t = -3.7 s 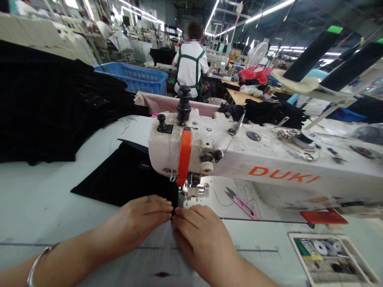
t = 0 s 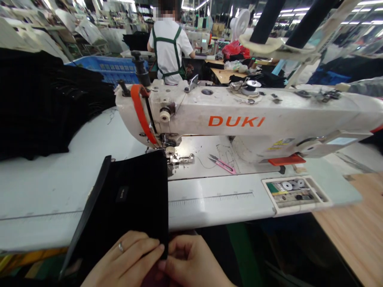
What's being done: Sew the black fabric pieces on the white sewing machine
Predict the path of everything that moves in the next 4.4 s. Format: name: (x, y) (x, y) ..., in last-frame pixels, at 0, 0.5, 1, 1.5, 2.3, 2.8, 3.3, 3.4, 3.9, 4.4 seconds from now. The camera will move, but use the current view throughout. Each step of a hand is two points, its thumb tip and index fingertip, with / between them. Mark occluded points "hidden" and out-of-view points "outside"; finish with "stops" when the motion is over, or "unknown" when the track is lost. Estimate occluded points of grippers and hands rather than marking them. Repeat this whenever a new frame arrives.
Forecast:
black fabric piece with small label: (127, 210) (128, 208) (133, 187) (133, 165) (132, 141) (134, 138) (117, 153) (111, 193) (121, 204) (118, 195)
right hand: (148, 263)/(163, 266) (168, 246)/(162, 255) (164, 224)/(161, 233) (167, 197)/(163, 198) (173, 175)/(168, 171) (174, 172)/(169, 171) (181, 169)/(179, 171) (181, 164)/(179, 167) (171, 176)/(167, 176) (178, 202)/(178, 210)

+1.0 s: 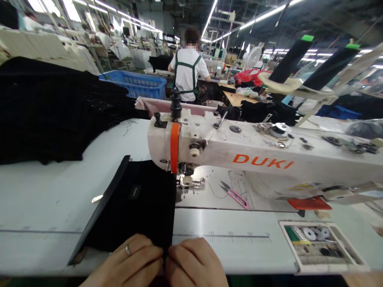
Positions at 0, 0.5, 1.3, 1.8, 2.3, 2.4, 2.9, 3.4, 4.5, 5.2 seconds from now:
black fabric piece with small label: (136, 206) (143, 184) (145, 157) (147, 153) (129, 168) (114, 213) (122, 228) (123, 219) (132, 174) (135, 168)
right hand: (164, 259)/(159, 271) (173, 228)/(169, 227) (181, 198)/(175, 193) (182, 195)/(177, 193) (190, 193)/(188, 195) (191, 188)/(188, 191) (179, 200)/(174, 200) (184, 234)/(184, 246) (176, 200)/(174, 192) (181, 193)/(182, 196)

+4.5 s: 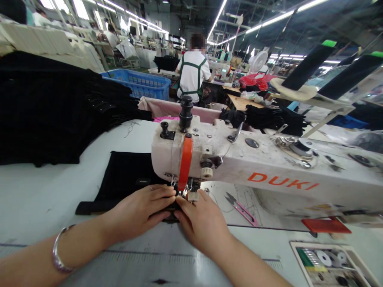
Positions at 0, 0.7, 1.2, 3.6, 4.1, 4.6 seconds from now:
black fabric piece with small label: (132, 182) (134, 175) (133, 172) hidden hidden hidden
black fabric piece with small label: hidden hidden hidden hidden (37, 86) outside
left hand: (168, 210)/(177, 200) (169, 199)/(173, 199) (170, 190)/(175, 194) unknown
right hand: (177, 211)/(176, 202) (183, 204)/(184, 207) (184, 205)/(177, 202) (184, 218)/(178, 211) unknown

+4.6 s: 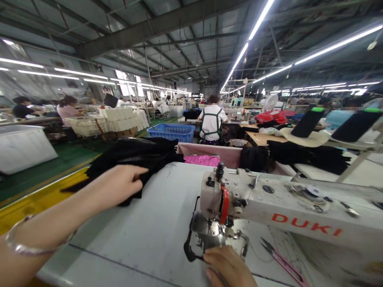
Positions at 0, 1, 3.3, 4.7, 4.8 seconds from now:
black fabric piece with small label: (111, 174) outside (168, 242) (173, 240) (173, 239)
left hand: (146, 182)/(148, 176) (177, 270)/(183, 253) (207, 217)/(206, 211) outside/(211, 237) outside/(212, 259)

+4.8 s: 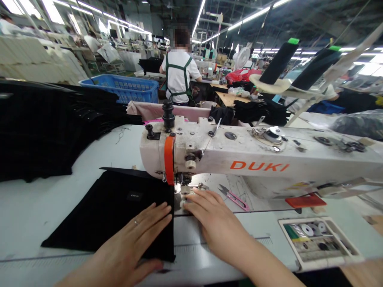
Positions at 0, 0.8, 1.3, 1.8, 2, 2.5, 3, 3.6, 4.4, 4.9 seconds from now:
black fabric piece with small label: (123, 211) (121, 212) (122, 211) (122, 208) (123, 200) (127, 194) (127, 192) (128, 169) (126, 162) (131, 235)
left hand: (161, 258)/(171, 216) (146, 232)/(158, 220) (140, 243)/(164, 228) (145, 249)/(172, 234) (149, 237)/(173, 223) (153, 240)/(173, 238) (156, 235)/(170, 234) (164, 196)/(170, 198) (163, 181)/(167, 178) (160, 237)/(169, 231)
right hand: (197, 217)/(182, 207) (180, 227)/(177, 222) (169, 258)/(171, 268) (170, 255)/(169, 265) (169, 243)/(172, 254) (174, 242)/(172, 247) (175, 239)/(169, 235) (177, 212)/(174, 202) (184, 199)/(181, 200) (186, 195)/(183, 198)

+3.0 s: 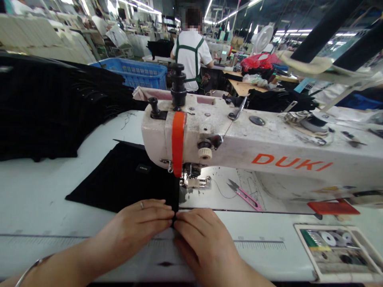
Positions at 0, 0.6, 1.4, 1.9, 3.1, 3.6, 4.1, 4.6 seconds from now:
black fabric piece with small label: (130, 179) (132, 155) (131, 148) (133, 223) (126, 232) (124, 232) (126, 242) (120, 240)
left hand: (159, 225)/(173, 225) (168, 186)/(175, 189) (168, 171)/(172, 168) (163, 228)/(172, 223) (104, 192)/(113, 180) (108, 191)/(113, 177) outside/(145, 265) outside/(152, 278)
right hand: (178, 232)/(172, 227) (181, 203)/(178, 193) (190, 191)/(186, 192) (192, 187)/(188, 190) (171, 198)/(176, 194) (158, 222)/(168, 227) unknown

